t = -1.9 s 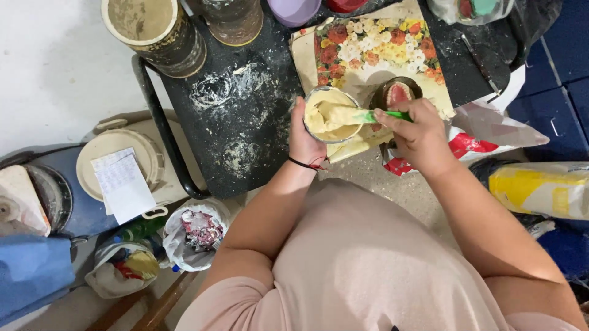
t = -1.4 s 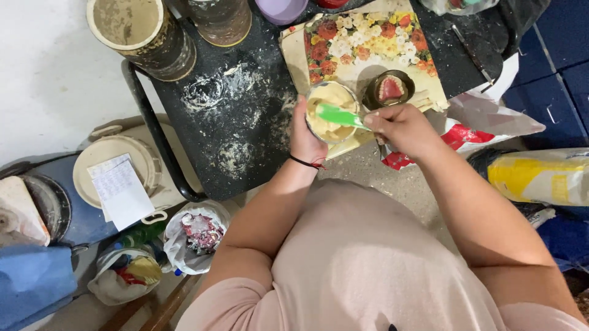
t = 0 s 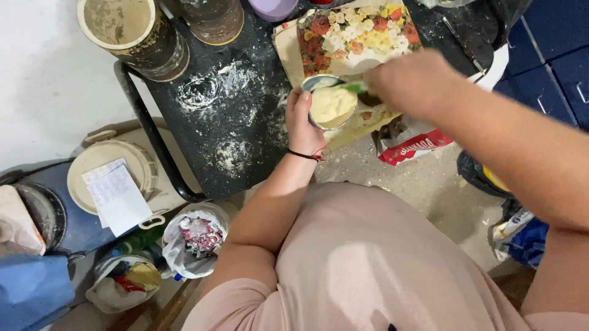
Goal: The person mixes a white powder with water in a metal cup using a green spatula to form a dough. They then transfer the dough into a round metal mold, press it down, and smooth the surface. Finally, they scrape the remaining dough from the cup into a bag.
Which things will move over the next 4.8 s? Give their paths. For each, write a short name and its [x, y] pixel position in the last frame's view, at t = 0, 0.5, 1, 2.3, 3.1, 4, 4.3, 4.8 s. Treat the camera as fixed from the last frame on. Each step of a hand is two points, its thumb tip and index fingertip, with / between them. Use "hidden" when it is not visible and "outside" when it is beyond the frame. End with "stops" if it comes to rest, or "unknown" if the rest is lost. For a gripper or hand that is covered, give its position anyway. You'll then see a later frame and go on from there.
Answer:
metal mixing cup: [329, 102] [327, 102] [327, 106] [341, 106] [334, 100] [348, 104] [343, 102] [352, 108]
green spatula: [352, 88] [343, 92] [337, 121] [349, 95] [374, 104] [383, 120] [402, 95] [384, 81]
left hand: [307, 95]/[308, 89] [302, 96]/[308, 77] [301, 98]/[307, 84] [315, 96]/[330, 87] [306, 88]/[319, 80] [315, 84]/[334, 77] [301, 86]/[326, 73] [317, 91]/[340, 76]
right hand: [392, 97]/[395, 101] [373, 112]/[373, 95] [367, 117]/[368, 126] [354, 98]/[382, 97] [391, 106]/[390, 99] [402, 124]/[401, 131] [415, 114]/[418, 102] [399, 101]/[400, 82]

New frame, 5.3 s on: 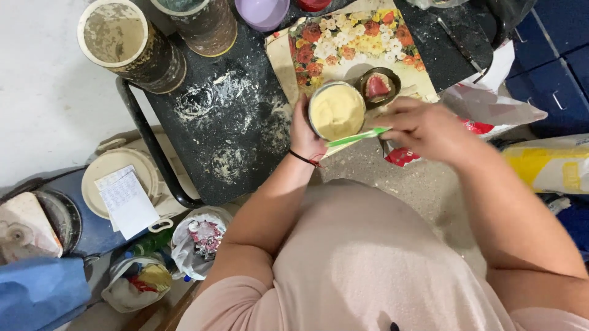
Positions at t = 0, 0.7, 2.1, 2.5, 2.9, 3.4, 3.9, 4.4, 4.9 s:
metal mixing cup: [336, 112] [357, 110] [357, 94] [360, 88] [343, 104] [333, 92] [349, 73] [339, 82] [333, 79]
green spatula: [361, 137] [364, 85] [378, 93] [385, 107] [421, 73] [403, 84] [368, 88] [379, 87] [399, 82]
left hand: [306, 92]/[328, 88] [333, 113]/[346, 76] [337, 83]/[340, 64] [333, 89]/[343, 74] [313, 104]/[324, 91] [300, 90]/[316, 78] [331, 61]/[330, 47] [308, 75]/[320, 64] [297, 78]/[313, 66]
right hand: [380, 133]/[368, 122] [397, 70]/[370, 66] [398, 99]/[411, 102] [403, 109]/[402, 113] [435, 74]/[435, 75] [410, 87]/[416, 81] [382, 92]/[387, 91] [393, 94]/[387, 103] [412, 87]/[412, 79]

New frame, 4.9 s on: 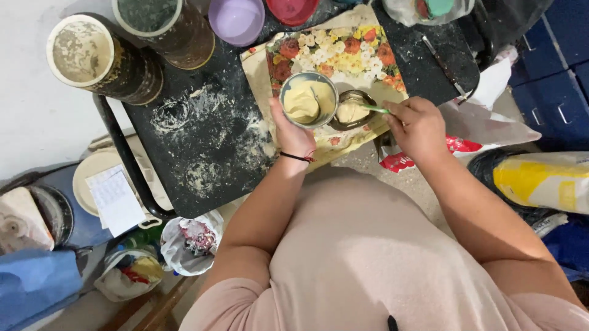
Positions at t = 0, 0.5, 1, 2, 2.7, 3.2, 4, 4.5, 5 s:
metal mixing cup: [308, 100] [342, 105] [333, 103] [300, 108] [332, 105] [340, 111] [333, 108] [295, 109] [303, 114]
green spatula: [374, 109] [351, 105] [343, 126] [367, 109] [349, 102] [350, 112] [343, 135] [373, 108] [377, 106]
left hand: [270, 99]/[290, 85] [318, 94]/[322, 76] [309, 98]/[311, 78] [258, 108]/[276, 88] [300, 96]/[314, 71] [324, 101]/[327, 83] [315, 111]/[317, 81] [259, 108]/[269, 86] [268, 109]/[279, 91]
right hand: [387, 115]/[387, 107] [369, 114]/[363, 108] [355, 135]/[354, 132] [387, 113]/[382, 107] [373, 112]/[366, 104] [371, 124]/[369, 116] [349, 142]/[347, 137] [381, 114]/[383, 107] [392, 114]/[388, 103]

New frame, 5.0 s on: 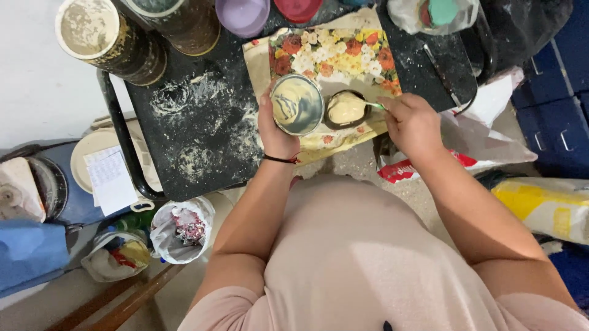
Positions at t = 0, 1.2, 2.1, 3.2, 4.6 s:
metal mixing cup: [296, 105] [303, 109] [215, 115] [222, 113] [222, 113]
green spatula: [373, 105] [360, 128] [210, 100] [214, 104] [214, 104]
left hand: [261, 96]/[275, 80] [278, 89]/[299, 81] [212, 136]/[204, 125] [325, 112]/[313, 110] [333, 101]/[321, 100]
right hand: [386, 113]/[382, 101] [381, 129]/[382, 137] [226, 103]/[217, 93] [368, 105]/[369, 104] [374, 100]/[376, 103]

